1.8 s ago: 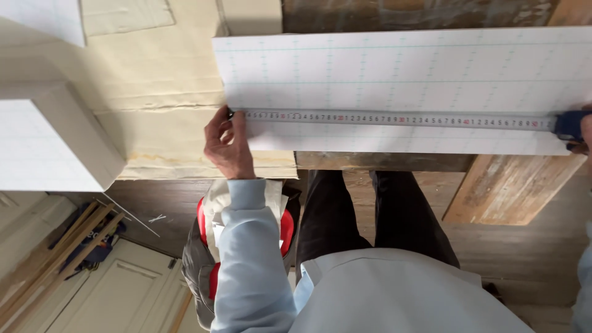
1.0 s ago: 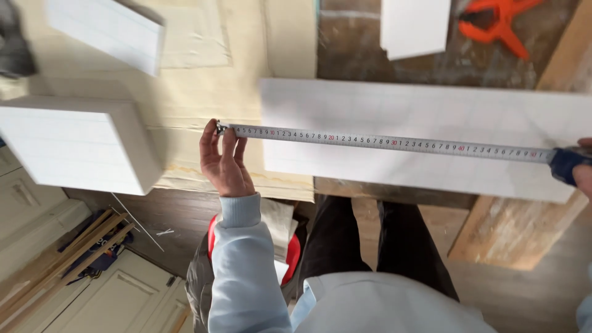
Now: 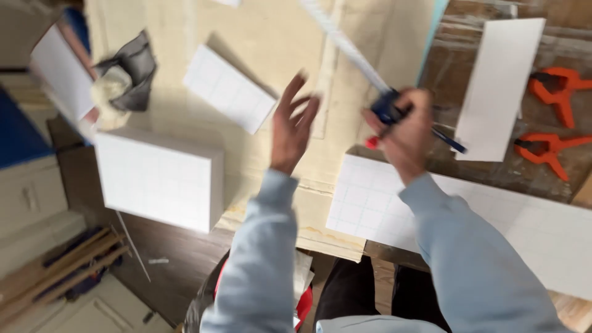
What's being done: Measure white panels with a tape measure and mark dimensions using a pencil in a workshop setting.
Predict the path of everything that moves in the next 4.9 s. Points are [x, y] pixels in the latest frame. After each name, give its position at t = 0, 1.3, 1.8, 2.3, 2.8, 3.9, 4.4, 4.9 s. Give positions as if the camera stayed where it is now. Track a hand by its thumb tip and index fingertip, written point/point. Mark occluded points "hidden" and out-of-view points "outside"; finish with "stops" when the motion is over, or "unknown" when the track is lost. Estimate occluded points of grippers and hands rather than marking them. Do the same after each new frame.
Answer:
blue tape measure: [389, 108] [359, 73] stops
stack of long white panels: [481, 225] [481, 225] [481, 225] [497, 227] [504, 233] [488, 225] [471, 218] [478, 223]
left hand: [316, 100]/[299, 74] [381, 207]/[384, 183] [520, 239]/[553, 212] [544, 234]/[581, 204] [548, 231]/[582, 203] [547, 228]/[577, 198] [497, 198]/[502, 178] [512, 216]/[509, 197]
right hand: [365, 113]/[398, 102] [435, 67]/[442, 67] [540, 284]/[569, 284] [567, 278]/outside [565, 294]/[580, 285] [553, 274]/[582, 268] [550, 274]/[579, 269] [550, 279]/[578, 276]

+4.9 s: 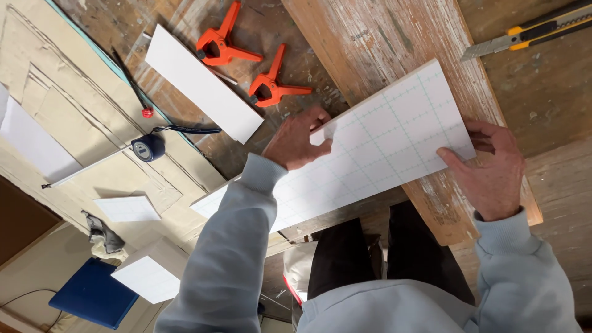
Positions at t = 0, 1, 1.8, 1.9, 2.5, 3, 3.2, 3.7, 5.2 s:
stack of long white panels: [338, 157] [303, 238] [249, 251] [251, 246] [260, 234] [259, 233] [257, 235] [256, 237] [249, 235]
left hand: [330, 144]/[326, 126] [266, 273]/[265, 254] [224, 281]/[222, 263] [227, 282]/[226, 265] [249, 269]/[246, 250] [255, 262]/[249, 247] [274, 253]/[265, 233] [299, 235]/[301, 218] [304, 232]/[298, 225]
right hand: [442, 153]/[471, 127] [398, 212]/[395, 190] [332, 226]/[328, 210] [333, 219]/[328, 204] [334, 193]/[324, 182] [337, 194]/[327, 182] [338, 194]/[327, 182] [336, 194]/[326, 175] [216, 139]/[211, 104]

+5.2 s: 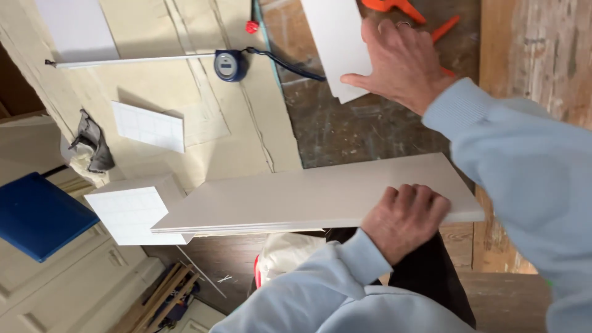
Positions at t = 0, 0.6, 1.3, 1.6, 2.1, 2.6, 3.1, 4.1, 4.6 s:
stack of long white panels: [319, 194] [304, 196] [320, 192] [319, 191] [329, 198] [353, 201] [373, 203] [372, 199] [353, 194]
short white panel: [335, 39] [371, 59] [503, 181] [476, 186] [453, 195] [441, 195] [444, 200] [438, 195] [435, 195]
left hand: [428, 212]/[429, 203] [442, 206]/[437, 203] [434, 205]/[453, 180] [430, 202]/[459, 178] [428, 206]/[451, 192] [435, 223]/[457, 193] [472, 231]/[483, 197] [473, 240]/[483, 202] [434, 233]/[479, 193]
right hand: [347, 78]/[374, 36] [355, 85]/[385, 19] [469, 184]/[491, 157] [469, 182]/[476, 168] [472, 169]/[457, 164] [466, 192]/[455, 173] [467, 195]/[458, 177] [461, 192]/[466, 157] [461, 186]/[470, 160]

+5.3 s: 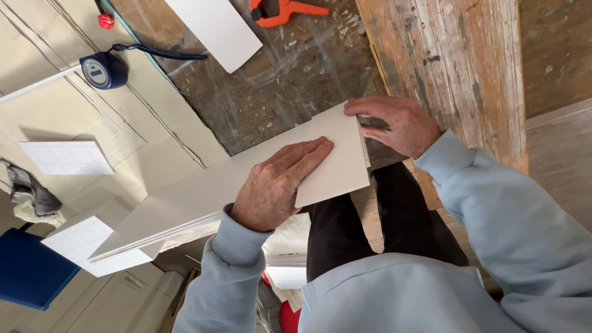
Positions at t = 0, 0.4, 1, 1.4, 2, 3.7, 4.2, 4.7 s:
stack of long white panels: [227, 185] [221, 185] [221, 186] [220, 187] [214, 185] [198, 192] [190, 193] [198, 191]
short white panel: [331, 155] [334, 155] [339, 152] [340, 150] [328, 150] [318, 157] [311, 152] [314, 152]
short white panel: [216, 28] [216, 28] [216, 28] [216, 28] [216, 28] hidden hidden [467, 201]
left hand: [319, 193]/[329, 141] [293, 183]/[322, 142] [300, 175]/[315, 144] [301, 173]/[312, 144] [293, 186]/[316, 140] [303, 173]/[305, 153] [295, 170]/[298, 148] [282, 184]/[312, 142]

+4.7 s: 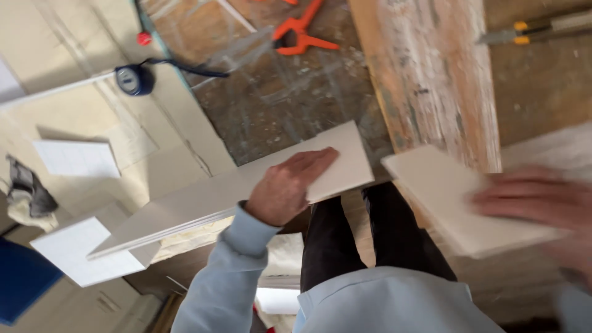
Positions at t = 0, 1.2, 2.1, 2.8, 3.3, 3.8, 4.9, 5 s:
stack of long white panels: [231, 192] [251, 189] [239, 193] [259, 189] [255, 188] [236, 196] [224, 202] [231, 202]
short white panel: [467, 203] [363, 191] [371, 174] [360, 172] [363, 170] hidden hidden hidden
left hand: [304, 191]/[335, 152] [313, 202]/[337, 152] [327, 201]/[336, 153] [333, 198]/[341, 152] [329, 200]/[339, 152] [328, 199]/[337, 154] [307, 193]/[333, 157] [308, 193]/[339, 158]
right hand: [545, 250]/[485, 206] [355, 156]/[364, 127] [359, 153]/[358, 129] [361, 148]/[367, 126] [362, 142]/[365, 124] [355, 142]/[354, 127] unknown

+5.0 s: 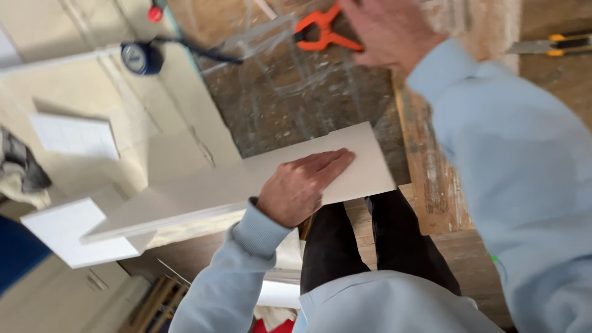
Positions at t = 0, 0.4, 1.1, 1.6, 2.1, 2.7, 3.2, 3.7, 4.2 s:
stack of long white panels: [236, 187] [257, 176] [264, 178] [242, 178] [233, 170] [250, 178] [252, 186] [248, 186] [249, 190]
short white panel: [354, 164] [353, 163] [352, 163] [354, 164] [356, 152] [348, 163] [350, 155] stops
short white panel: hidden [385, 172] [382, 174] hidden hidden [380, 172] [366, 170] stops
orange spring clamp: [324, 31] [402, 79] [389, 130] [393, 123] [371, 109] [403, 127] stops
orange spring clamp: hidden outside hidden hidden hidden [535, 34] [473, 163] [482, 157] [436, 140]
left hand: [315, 187]/[351, 154] [325, 191]/[359, 151] [333, 190]/[358, 149] [318, 183]/[352, 150] [326, 170]/[343, 144] [330, 188]/[353, 148] [336, 185]/[354, 144] stops

